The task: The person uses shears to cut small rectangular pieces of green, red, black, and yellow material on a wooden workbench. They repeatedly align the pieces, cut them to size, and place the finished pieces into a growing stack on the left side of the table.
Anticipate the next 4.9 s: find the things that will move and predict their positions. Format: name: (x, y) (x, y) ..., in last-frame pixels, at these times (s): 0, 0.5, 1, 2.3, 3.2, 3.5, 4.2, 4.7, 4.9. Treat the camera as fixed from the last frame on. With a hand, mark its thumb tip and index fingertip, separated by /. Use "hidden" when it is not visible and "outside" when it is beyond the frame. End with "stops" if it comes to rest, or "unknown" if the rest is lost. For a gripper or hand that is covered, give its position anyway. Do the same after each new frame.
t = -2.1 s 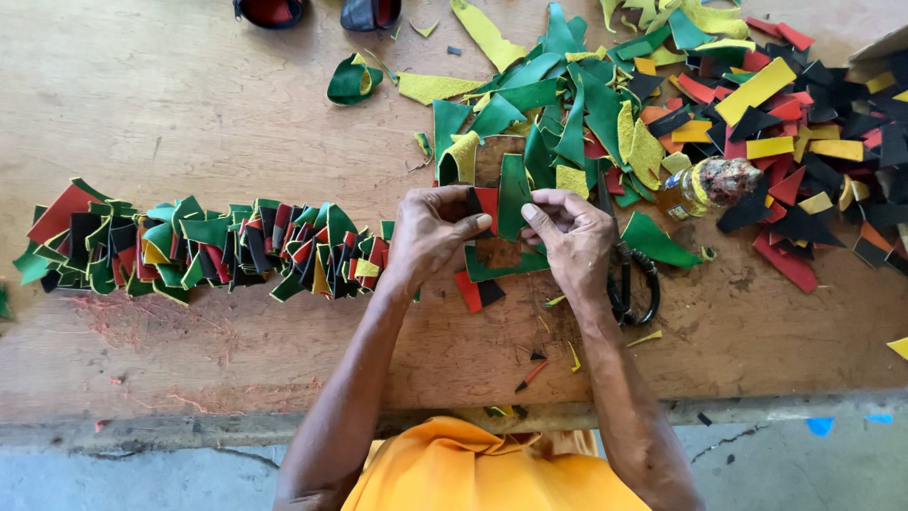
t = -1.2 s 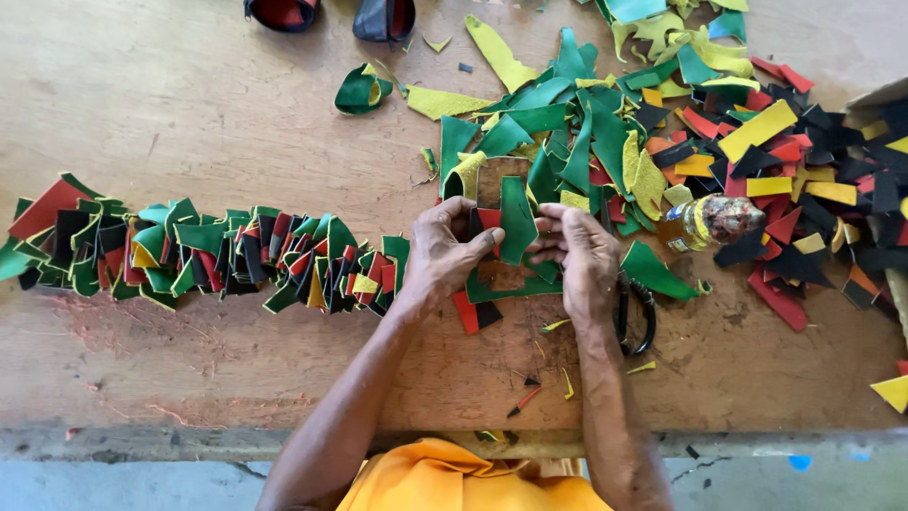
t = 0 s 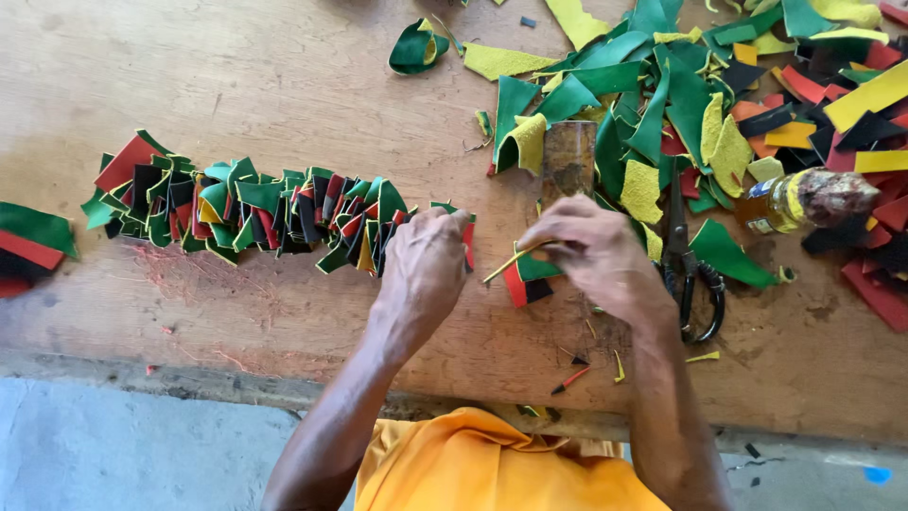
brown rectangular template plate: (569, 170) (569, 170) (569, 170) (569, 170) (569, 170) (603, 189) (602, 196) stops
long green leather piece: (514, 260) (469, 251) (492, 219) stops
red and black leather patch: (526, 287) (523, 285) (520, 284) (577, 202) (571, 207) (571, 209) stops
left hand: (456, 247)/(463, 223) (443, 251)/(450, 218) (474, 263)/(504, 241) (559, 209)/(555, 178) (554, 201)/(561, 186) (556, 200)/(566, 189) (558, 203)/(562, 189) (558, 205)/(565, 192) (573, 224)/(573, 195)
right hand: (536, 255)/(525, 242) (465, 241)/(452, 204) (549, 287)/(549, 270) (610, 213)/(617, 202) (601, 211)/(606, 201) (595, 212)/(604, 202) (594, 217)/(610, 210) (594, 211)/(613, 186) (593, 213)/(609, 187)

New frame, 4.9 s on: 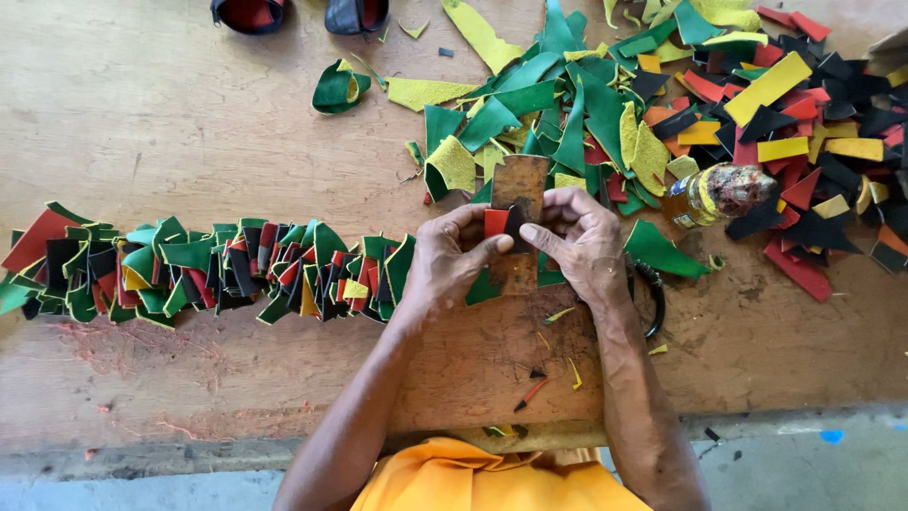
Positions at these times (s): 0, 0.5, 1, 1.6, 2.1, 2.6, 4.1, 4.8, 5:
brown rectangular template plate: (516, 224) (498, 206) (514, 252) (554, 297) (545, 267) (510, 220) (496, 225) stops
red and black leather patch: (505, 229) (486, 213) (493, 244) (536, 295) (525, 264) (493, 227) (487, 230) stops
green leather piece with yellow back: (570, 183) (570, 183) (570, 183) (570, 183) (597, 191) (598, 177) (530, 221) (519, 235) (522, 232)
notched green leather strip: (504, 285) (504, 285) (501, 250) (499, 216) (481, 211) hidden hidden hidden hidden
left hand: (507, 241)/(505, 213) (482, 225)/(479, 199) (490, 266)/(493, 241) (531, 305)/(533, 282) (520, 274)/(526, 245) (494, 231)/(488, 216) stops
right hand: (525, 229)/(537, 201) (603, 188)/(599, 173) (524, 260)/(534, 226) (553, 219)/(576, 190) (591, 191)/(614, 179) (591, 215)/(589, 212) (554, 224)/(557, 212) (545, 230)/(545, 214) (547, 227)/(547, 211)

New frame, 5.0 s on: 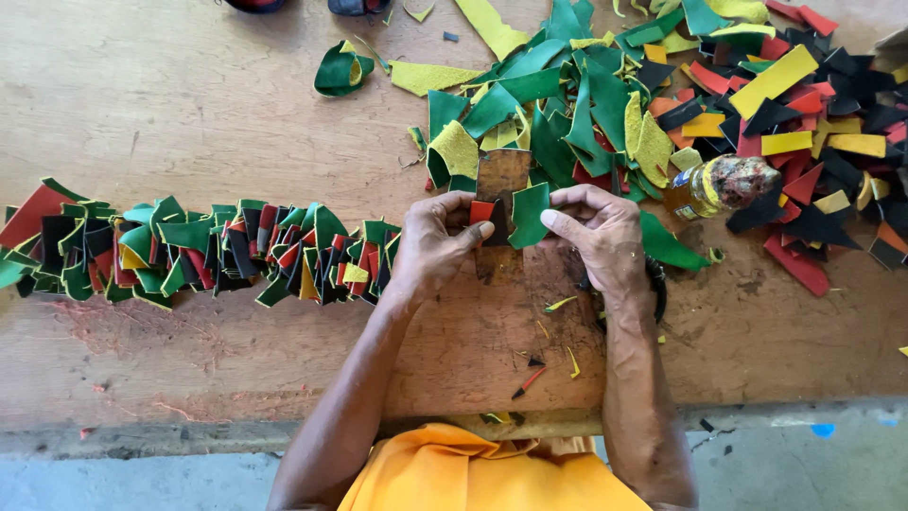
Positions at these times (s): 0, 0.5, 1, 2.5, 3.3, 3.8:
black-handled shears: (647, 281) (647, 281) (647, 281) (647, 281) (660, 252) (551, 304)
brown rectangular template plate: (501, 216) (500, 214) (503, 213) (517, 259) stops
red and black leather patch: (488, 221) (489, 220) (490, 219) (508, 246) stops
green leather piece with yellow back: (529, 216) (526, 218) (525, 218) (562, 243) (523, 203) (536, 194)
left hand: (492, 226)/(490, 205) (490, 224)/(488, 202) (491, 223)/(489, 202) (517, 221)/(514, 188) (511, 216)/(505, 187) (526, 203)/(523, 157)
right hand: (549, 216)/(550, 199) (546, 220)/(546, 202) (540, 219)/(542, 203) (558, 229)/(558, 210) (635, 287)/(645, 269) (517, 330)/(520, 291)

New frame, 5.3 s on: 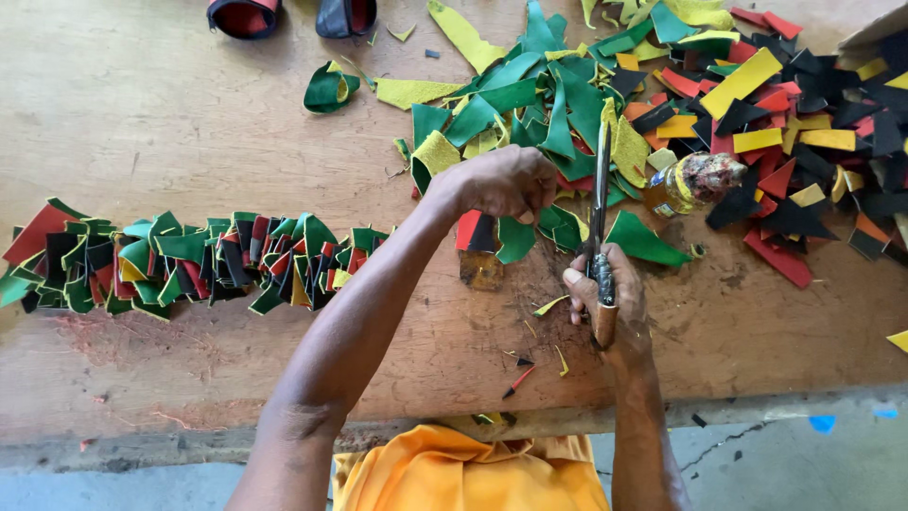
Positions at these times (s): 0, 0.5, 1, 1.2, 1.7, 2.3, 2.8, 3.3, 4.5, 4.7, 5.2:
black-handled shears: (596, 253) (606, 246) (571, 240) (566, 240) (564, 244) (565, 244) (562, 241) (568, 241) (586, 227) (606, 217) (613, 236)
small green leather piece: (559, 224) (556, 178) (560, 131) (557, 133) (560, 131) (561, 133) (557, 135) (564, 165) (555, 189) (546, 207) (532, 224)
left hand: (527, 225)/(544, 205) (532, 185)/(535, 155) (550, 160)/(555, 123) (547, 161)/(554, 122) (548, 158)/(553, 116) (549, 162)/(555, 118) (550, 164)/(557, 117) (554, 191)/(565, 144) (549, 213)/(553, 171) (537, 214)/(542, 181) (480, 231)/(454, 204)
right hand: (568, 273)/(579, 267) (577, 275)/(581, 265) (541, 279)/(550, 258) (536, 279)/(547, 261) (532, 276)/(545, 262) (536, 275)/(546, 272) (534, 272)/(543, 271) (539, 264)/(546, 263) (557, 247)/(589, 260) (590, 250)/(623, 235) (536, 222)/(544, 216)

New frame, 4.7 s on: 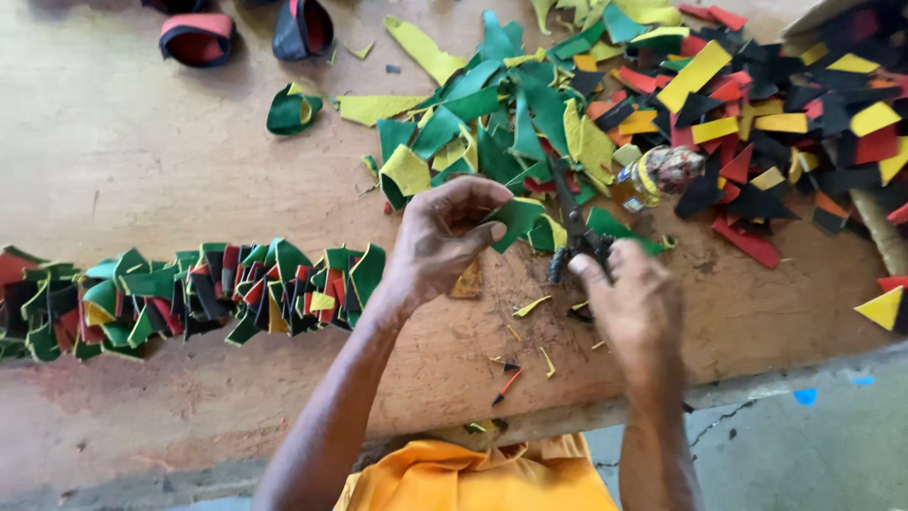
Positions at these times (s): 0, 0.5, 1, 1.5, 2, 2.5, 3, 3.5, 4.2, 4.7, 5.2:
brown rectangular template plate: (467, 273) (467, 273) (456, 215) (448, 207) (462, 203) (463, 207) (462, 213) stops
red and black leather patch: hidden (450, 246) (455, 221) (449, 220) (451, 222) (449, 224) (447, 227) (452, 230) (448, 232) (381, 293) (373, 291)
small green leather piece: (515, 223) (506, 238) (489, 228) (482, 222) (483, 222) (480, 224) (477, 227) (484, 227) (488, 225) (408, 297) (390, 288)
left hand: (506, 230)/(508, 198) (456, 250)/(427, 226) (449, 221)/(442, 209) (446, 218)/(442, 199) (447, 218)/(443, 205) (447, 220)/(443, 205) (447, 223)/(441, 205) (452, 227)/(441, 206) (455, 229)/(437, 203) (376, 284)/(368, 275) (378, 267)/(373, 259)
right hand: (563, 261)/(594, 242) (509, 236)/(516, 230) (493, 217)/(501, 217) (484, 211)/(493, 213) (482, 211)/(498, 213) (478, 212)/(491, 201) (478, 214)/(491, 203) (482, 217)/(496, 202) (487, 216)/(500, 200) (414, 290)/(393, 291) (403, 284)/(401, 257)

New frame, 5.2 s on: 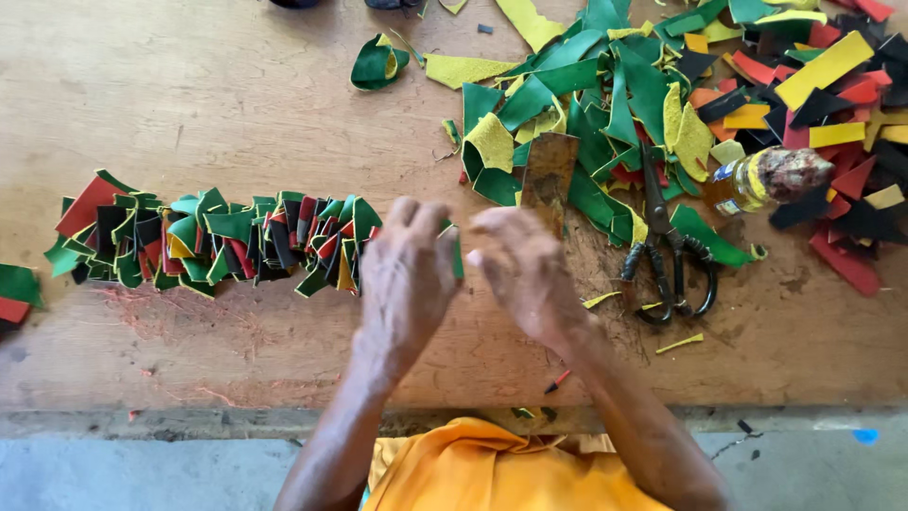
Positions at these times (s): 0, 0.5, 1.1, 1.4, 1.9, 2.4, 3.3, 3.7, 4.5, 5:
black-handled shears: (658, 224) (658, 224) (658, 224) (658, 224) (676, 224) (756, 237) (680, 301) (665, 290) stops
brown rectangular template plate: (548, 187) (586, 170) (602, 200) (656, 230) (647, 296) (680, 299) (734, 279) stops
triangular green leather scrap: (705, 237) (705, 237) (705, 237) (705, 237) (705, 237) (705, 237) (705, 237) (705, 237) (652, 202) (652, 190)
left hand: (448, 231)/(443, 221) (547, 215)/(504, 138) (593, 183)/(562, 117) (635, 214)/(628, 184) (643, 263)/(636, 231) (683, 271)/(681, 245) (584, 273)/(600, 262) (603, 216)/(624, 167) (620, 156)/(642, 128) (618, 136)/(644, 110)
right hand: (471, 253)/(474, 224) (570, 204)/(598, 195) (606, 228)/(606, 213) (638, 254)/(665, 220) (678, 270)/(717, 235) (772, 304)/(811, 268) (713, 329)/(716, 291) (670, 232)/(687, 190) (648, 221)/(673, 185) (671, 164)/(682, 132)

